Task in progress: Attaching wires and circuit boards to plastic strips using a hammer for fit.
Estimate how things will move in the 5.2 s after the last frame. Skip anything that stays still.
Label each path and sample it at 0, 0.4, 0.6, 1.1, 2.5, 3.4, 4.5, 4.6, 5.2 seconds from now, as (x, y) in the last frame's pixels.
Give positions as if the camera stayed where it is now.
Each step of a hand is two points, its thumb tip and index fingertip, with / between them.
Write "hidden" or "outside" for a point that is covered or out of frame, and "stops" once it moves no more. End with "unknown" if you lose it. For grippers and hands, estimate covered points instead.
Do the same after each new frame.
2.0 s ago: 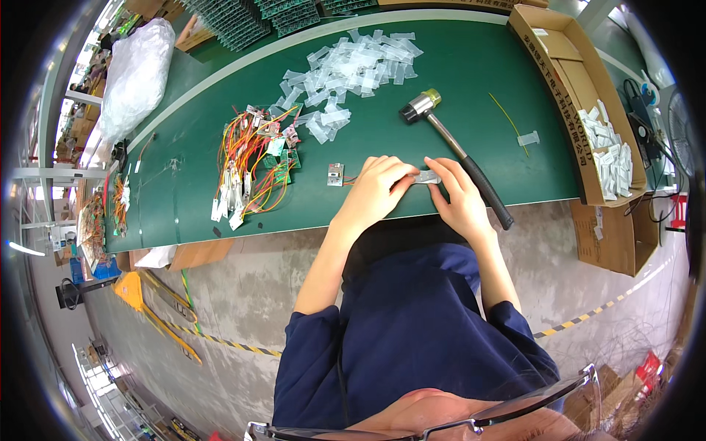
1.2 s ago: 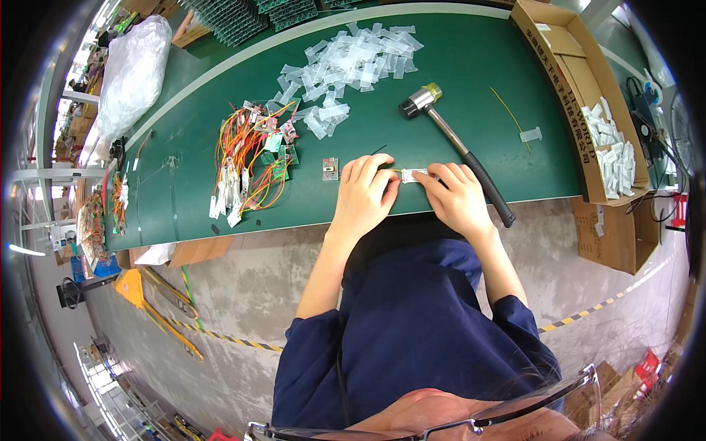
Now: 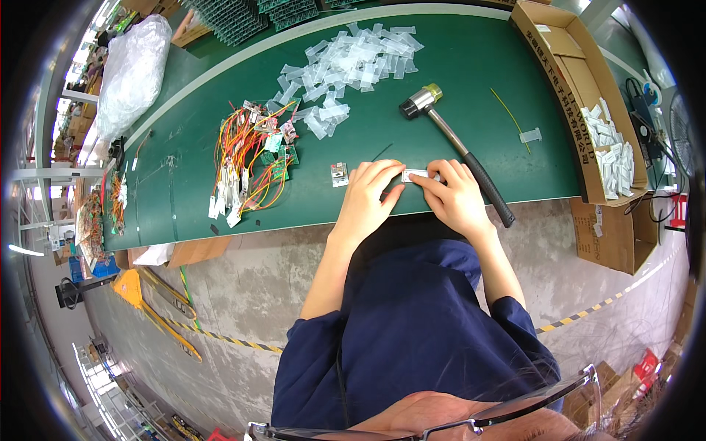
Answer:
mallet with black handle: (458, 144) (458, 144) (458, 144) (458, 144) (458, 144) (458, 144) (468, 212) (469, 208) (477, 126)
right hand: (427, 189)/(414, 177) (428, 188)/(416, 177) (429, 184)/(419, 172) (367, 80)/(368, 68) (426, 184)/(424, 175) (425, 182)/(424, 172) (491, 255)/(489, 225) (492, 252)/(491, 222) (491, 171)/(487, 140)

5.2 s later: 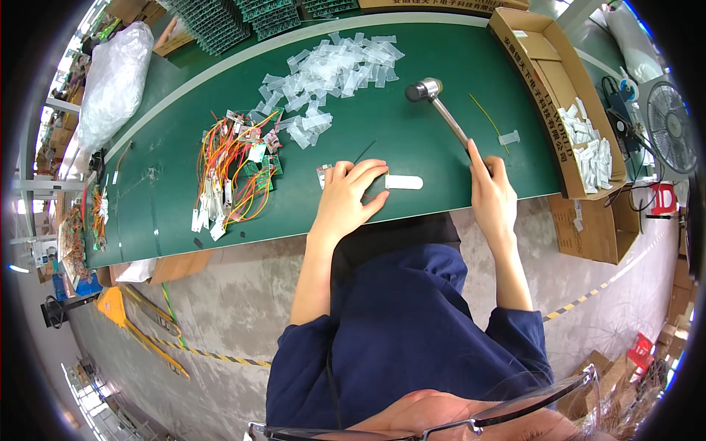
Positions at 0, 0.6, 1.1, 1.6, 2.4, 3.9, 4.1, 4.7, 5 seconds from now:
circuit board with wires and LED strip: (323, 174) (333, 169) outside hidden hidden hidden hidden hidden hidden
white plastic strip housing: (404, 182) (392, 166) outside hidden hidden hidden hidden hidden hidden
translucent plastic cover: (403, 182) (390, 164) outside hidden hidden hidden hidden hidden hidden
white plastic strip housing: hidden hidden hidden hidden (410, 157) (384, 167) (387, 166) (393, 164) (395, 166)
circuit board with wires and LED strip: hidden hidden hidden hidden hidden (315, 167) (298, 169) (305, 169) (308, 170)
left hand: (385, 195)/(385, 172) (348, 196)/(348, 188) (346, 197)/(348, 186) (351, 189)/(354, 181) (348, 206)/(350, 204) (300, 165)/(300, 157) (299, 176)/(291, 161) (373, 169)/(379, 156) (374, 182)/(385, 165)
right hand: (472, 174)/(468, 145) (405, 176)/(400, 163) outside (556, 68)/(556, 64) (411, 165)/(413, 128) (392, 161)/(397, 151) (394, 161)/(398, 151) (401, 173)/(401, 154) (401, 173)/(402, 158)

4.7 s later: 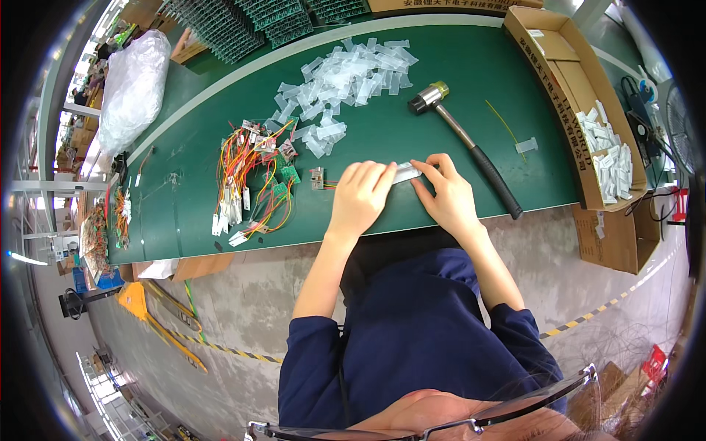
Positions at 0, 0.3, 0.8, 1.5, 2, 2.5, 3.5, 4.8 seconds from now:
circuit board with wires and LED strip: (319, 179) (321, 180) (320, 179) (323, 183) (325, 184) (324, 179) (331, 168) (331, 167)
translucent plastic cover: hidden hidden hidden hidden hidden hidden (408, 146) (425, 164)
left hand: (386, 179)/(392, 165) (388, 191)/(398, 174) (373, 190)/(379, 180) (384, 197)/(385, 193) (384, 197)/(383, 192) (383, 194)/(383, 173) stops
right hand: (414, 182)/(414, 163) (414, 182)/(415, 166) (415, 191)/(407, 176) (414, 191)/(405, 177) (414, 190)/(406, 178) (414, 189)/(405, 177) (409, 154)/(405, 148) (435, 175)/(432, 158)

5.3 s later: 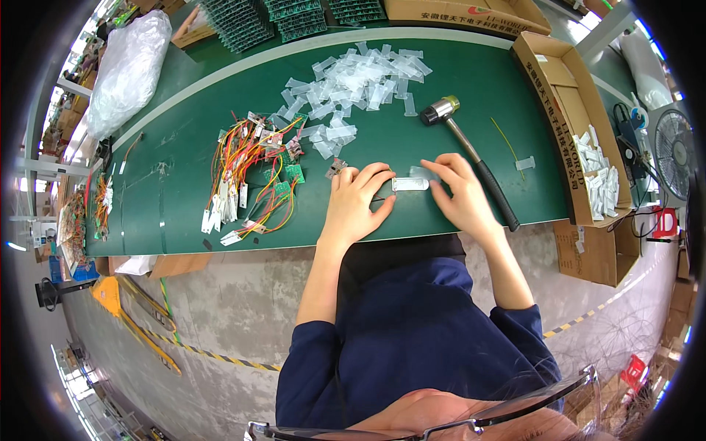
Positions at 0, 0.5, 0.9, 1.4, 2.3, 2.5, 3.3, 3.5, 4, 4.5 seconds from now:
mallet with black handle: (472, 153) (472, 153) (472, 153) (472, 153) (472, 153) (472, 153) (471, 197) (460, 214) (437, 218) (477, 155)
translucent plastic cover: (422, 173) (442, 160) (410, 182) stops
right hand: (435, 184)/(425, 168) (445, 183)/(443, 165) (425, 198)/(411, 186) (425, 197)/(414, 185) (425, 196)/(414, 184) (426, 192)/(415, 181) (494, 239)/(495, 207) (487, 258)/(485, 225) (467, 259)/(461, 227) (492, 191)/(495, 167)

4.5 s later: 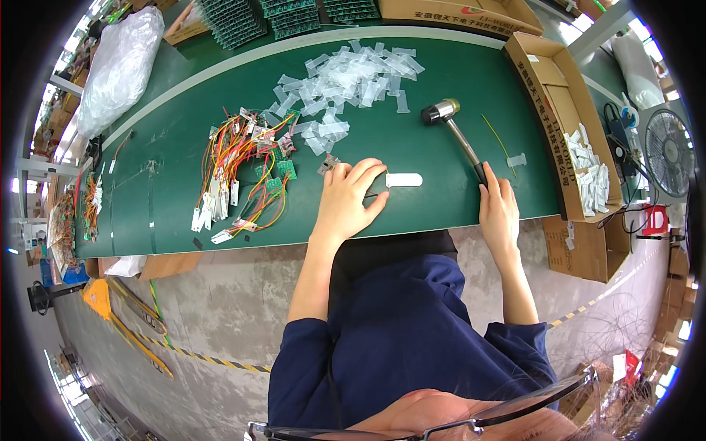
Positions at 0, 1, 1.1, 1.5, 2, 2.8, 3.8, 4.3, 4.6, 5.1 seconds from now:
white plastic strip housing: (404, 180) outside outside hidden hidden hidden hidden hidden hidden hidden
circuit board with wires and LED strip: (329, 164) outside outside hidden hidden hidden hidden hidden hidden hidden
translucent plastic cover: (403, 180) outside outside hidden hidden hidden hidden hidden hidden hidden
white plastic strip housing: hidden hidden hidden hidden (580, 124) (417, 177) (409, 177) stops
circuit board with wires and LED strip: hidden hidden hidden hidden hidden hidden (228, 156) (331, 146) (315, 200) (373, 195)
left hand: (384, 195)/(384, 171) (374, 200)/(371, 177) (370, 200)/(368, 178) (358, 196)/(359, 177) (362, 183)/(364, 171) (255, 206)/(252, 201) (230, 158)/(213, 141) (327, 155)/(307, 143) (317, 206)/(312, 186) (355, 186)/(363, 161)
right hand: (483, 187)/(486, 164) outside outside (528, 54)/(527, 53) (580, 131)/(585, 127) (430, 183)/(409, 170) (422, 181)/(410, 167) stops

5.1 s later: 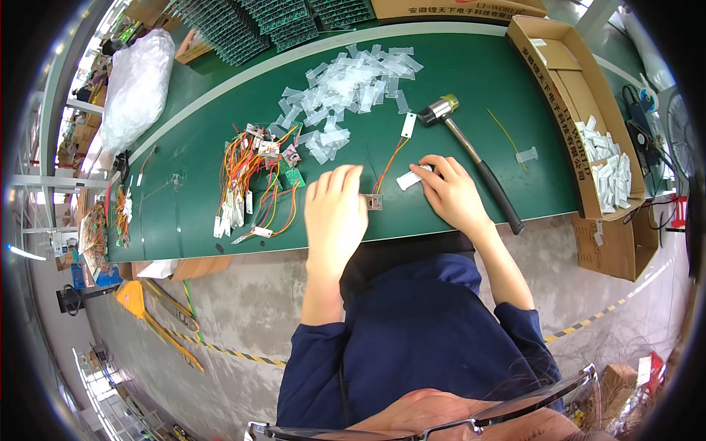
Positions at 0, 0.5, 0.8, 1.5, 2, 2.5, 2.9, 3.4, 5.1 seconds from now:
circuit board with wires and LED strip: (374, 201) (350, 228) (322, 235) (330, 220) (332, 219) (331, 215) (332, 205) stops
left hand: (356, 193)/(362, 167) (358, 185)/(372, 172) (381, 171)/(379, 157) (405, 170)/(412, 163) (409, 174)/(410, 170) (387, 188)/(389, 184) (390, 190)/(392, 186) (388, 198)/(394, 189) (392, 192)/(392, 186)
right hand: (426, 185)/(415, 169) (426, 183)/(420, 168) (424, 182)/(418, 165) (423, 183)/(420, 162) (423, 183)/(420, 168) (420, 189)/(412, 177) (411, 187)/(406, 177) stops

